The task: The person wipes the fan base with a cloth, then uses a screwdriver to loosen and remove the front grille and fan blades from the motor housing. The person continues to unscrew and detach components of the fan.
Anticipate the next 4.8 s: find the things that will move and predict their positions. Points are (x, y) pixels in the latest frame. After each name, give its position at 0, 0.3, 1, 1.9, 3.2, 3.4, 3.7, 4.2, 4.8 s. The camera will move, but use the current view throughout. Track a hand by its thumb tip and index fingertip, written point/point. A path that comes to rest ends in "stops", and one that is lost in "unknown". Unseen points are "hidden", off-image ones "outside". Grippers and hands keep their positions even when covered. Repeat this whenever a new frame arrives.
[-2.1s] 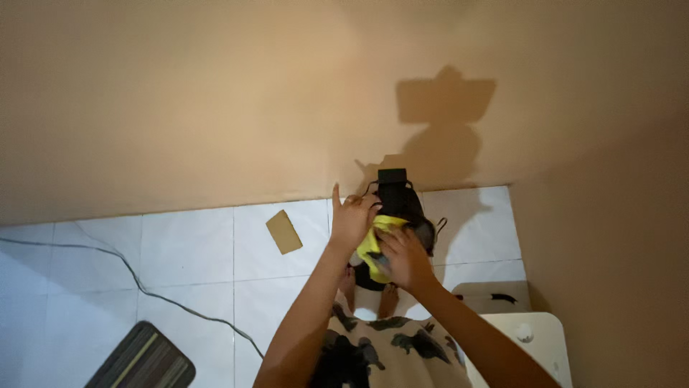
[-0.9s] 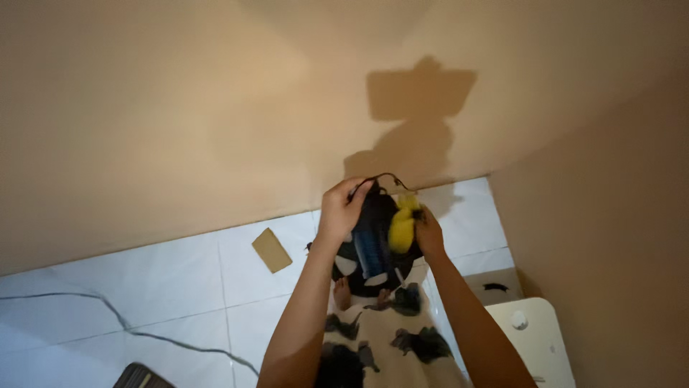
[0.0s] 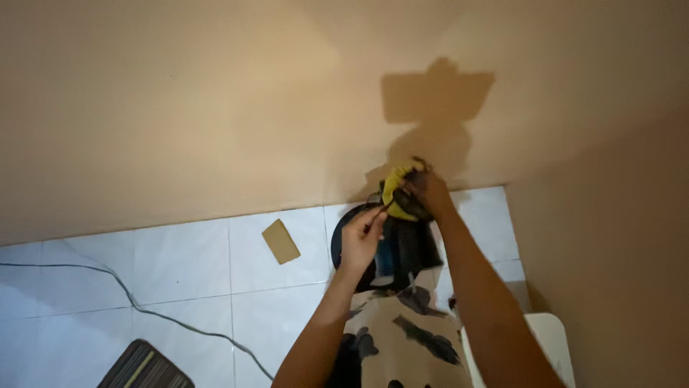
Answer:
yellow cleaning cloth: (402, 190) (442, 229) (438, 265) (394, 275) hidden hidden hidden hidden hidden
black fan power cord: (385, 206) (397, 209) (375, 218) stops
left hand: (384, 217)/(384, 206) (391, 218)/(392, 208) (382, 234)/(368, 216) (384, 247)/(355, 228) (366, 260)/(356, 251) (367, 258)/(350, 249) (368, 263)/(356, 255) (365, 251)/(362, 250) (368, 239)/(358, 235)
right hand: (407, 181)/(410, 177) (421, 231)/(417, 225) (432, 254)/(412, 250) (403, 282)/(409, 266) (380, 278)/(379, 273) (398, 263)/(398, 259) (408, 240)/(407, 237) (397, 258)/(395, 254) (382, 269)/(380, 265)

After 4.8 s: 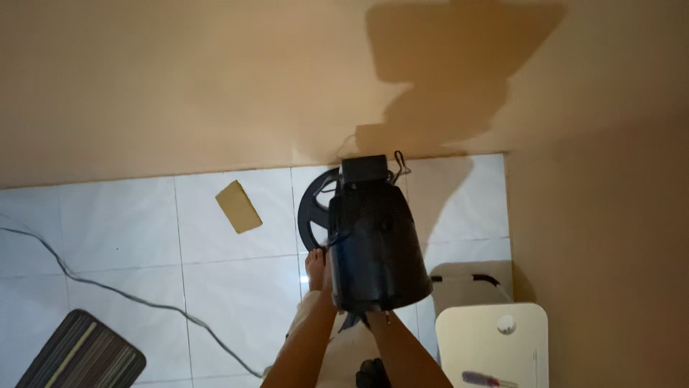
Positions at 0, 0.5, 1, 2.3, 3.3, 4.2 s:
left hand: (332, 236)/(322, 228) (335, 242)/(329, 240) (352, 244)/(349, 243) (362, 249)/(361, 251) (369, 241)/(358, 220) (368, 274)/(358, 224)
right hand: (350, 264)/(349, 256) (377, 253)/(376, 245) (403, 222)/(405, 214) (407, 235)/(405, 227) (383, 237)/(379, 227) (367, 232)/(365, 222)

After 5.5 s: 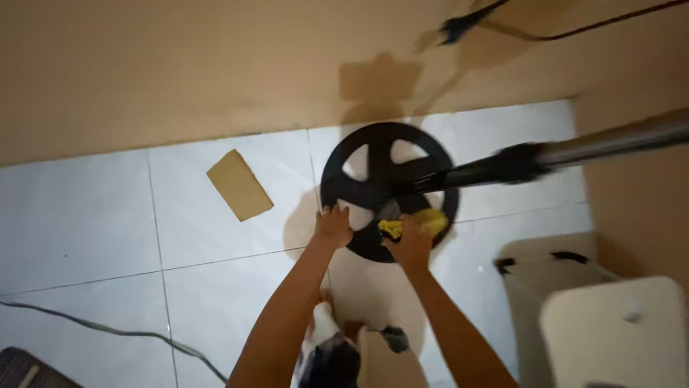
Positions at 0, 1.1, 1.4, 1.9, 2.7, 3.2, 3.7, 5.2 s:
yellow cleaning cloth: (413, 225) (363, 157) (414, 138) (373, 251) (424, 194) (439, 209) (462, 164) (376, 268)
left hand: (351, 227)/(346, 204) (350, 241)/(336, 191) (348, 240)/(335, 191) (345, 227)/(355, 182) (375, 216)/(379, 179) (382, 220)/(386, 181) (384, 222)/(388, 182) (369, 231)/(367, 192)
right hand: (385, 242)/(404, 218) (353, 169)/(363, 151) (384, 141)/(387, 130) (378, 251)/(381, 239) (418, 195)/(429, 195) (447, 190)/(454, 178) (451, 171)/(459, 158) (373, 277)/(371, 265)

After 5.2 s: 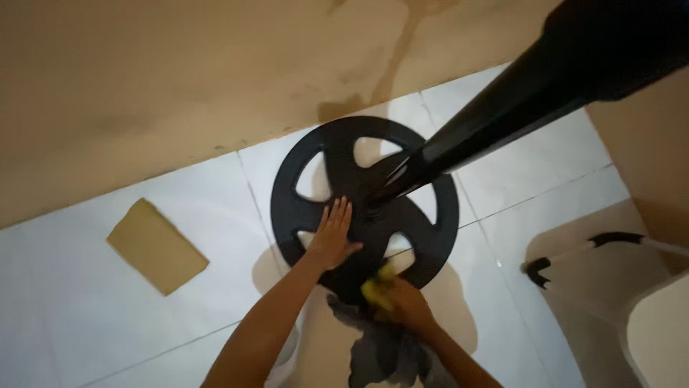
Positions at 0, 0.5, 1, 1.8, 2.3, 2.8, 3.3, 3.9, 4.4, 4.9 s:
yellow cleaning cloth: (379, 288) (360, 291) (345, 262) (415, 284) (361, 283) outside outside outside stops
left hand: (362, 245)/(348, 202) (342, 305)/(303, 256) (353, 305)/(305, 264) (339, 312)/(336, 292) (340, 298)/(324, 272) outside outside outside outside outside
right hand: (379, 300)/(373, 285) (362, 298)/(366, 287) (350, 275)/(338, 269) (376, 294)/(369, 281) (371, 270)/(355, 265) outside outside outside outside outside

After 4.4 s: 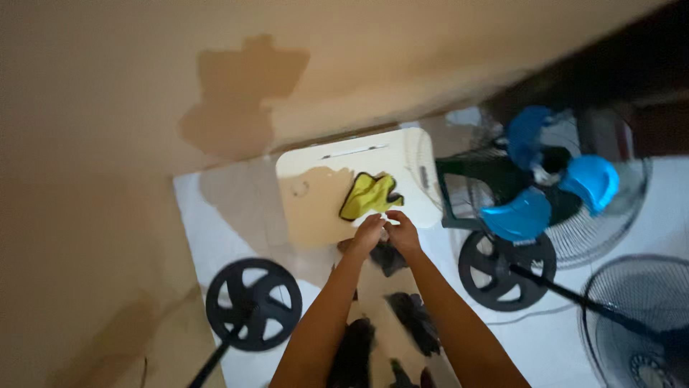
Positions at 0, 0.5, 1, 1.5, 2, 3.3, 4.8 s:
black wire fan grille: (558, 172) (449, 172) (426, 189) (424, 188) (386, 213) (76, 349) (122, 287)
left hand: (392, 214)/(390, 204) (386, 211)/(366, 197) (348, 214)/(343, 197) (343, 218)/(337, 200) (317, 277)/(306, 259) outside outside
right hand: (385, 221)/(387, 211) (424, 223)/(432, 218) (456, 242)/(475, 253) (470, 253)/(466, 258) (487, 261)/(473, 257) (316, 274)/(314, 265) (237, 192)/(240, 186)

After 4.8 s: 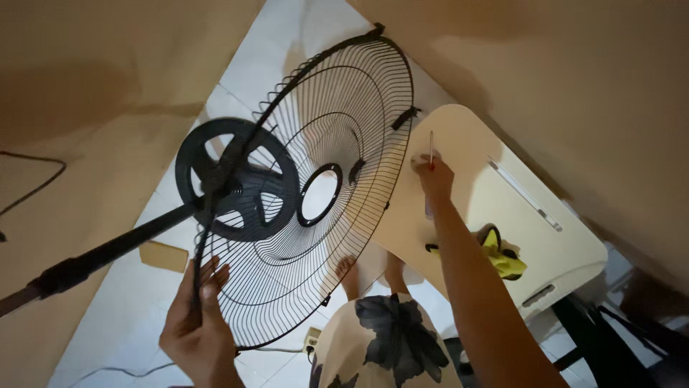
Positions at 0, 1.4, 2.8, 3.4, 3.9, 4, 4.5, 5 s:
black wire fan grille: (318, 195) (306, 217) hidden outside outside outside hidden hidden
left hand: (208, 283)/(192, 263) (215, 301)/(200, 282) unknown

